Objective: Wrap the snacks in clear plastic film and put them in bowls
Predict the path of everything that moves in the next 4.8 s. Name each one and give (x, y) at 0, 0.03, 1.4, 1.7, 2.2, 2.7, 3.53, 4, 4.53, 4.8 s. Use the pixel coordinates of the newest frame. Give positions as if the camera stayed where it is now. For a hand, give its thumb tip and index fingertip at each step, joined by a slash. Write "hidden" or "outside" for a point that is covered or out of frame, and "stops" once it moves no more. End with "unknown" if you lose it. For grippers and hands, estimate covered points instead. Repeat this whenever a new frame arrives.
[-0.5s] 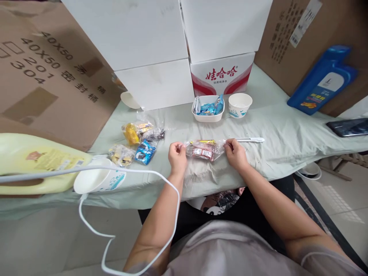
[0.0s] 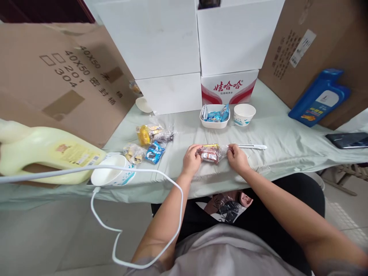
red and yellow snack packets: (210, 154) (210, 154) (210, 151) (210, 152) (211, 153) (209, 151) (210, 149) (207, 150) (222, 122) (217, 104)
clear plastic film: (212, 153) (212, 154) (216, 151) (216, 150) (209, 146) (209, 126) (206, 137) (203, 140) (207, 139) (209, 136)
left hand: (196, 156)/(202, 147) (196, 155)/(202, 147) (189, 149)/(190, 146) (191, 150)/(190, 143) (193, 141)/(193, 142) (201, 148)/(203, 142) (200, 150)/(201, 153) (202, 158)/(203, 161) (198, 162)/(201, 154) (198, 162)/(200, 153)
right hand: (229, 150)/(227, 147) (229, 150)/(227, 147) (238, 146)/(238, 142) (240, 148)/(241, 143) (226, 138)/(224, 139) (214, 147)/(209, 144) (222, 134)/(218, 134) (205, 158)/(201, 145) (219, 128)/(219, 119) (212, 99)/(212, 99)

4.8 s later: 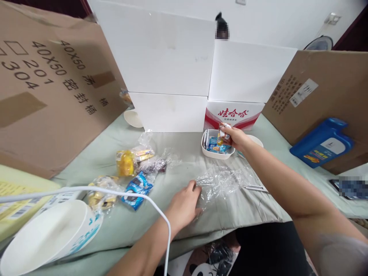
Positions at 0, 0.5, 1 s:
red and yellow snack packets: (225, 135) (228, 143) (226, 145)
right hand: (221, 129)/(219, 129) (230, 148)/(229, 137) (224, 150)/(226, 146)

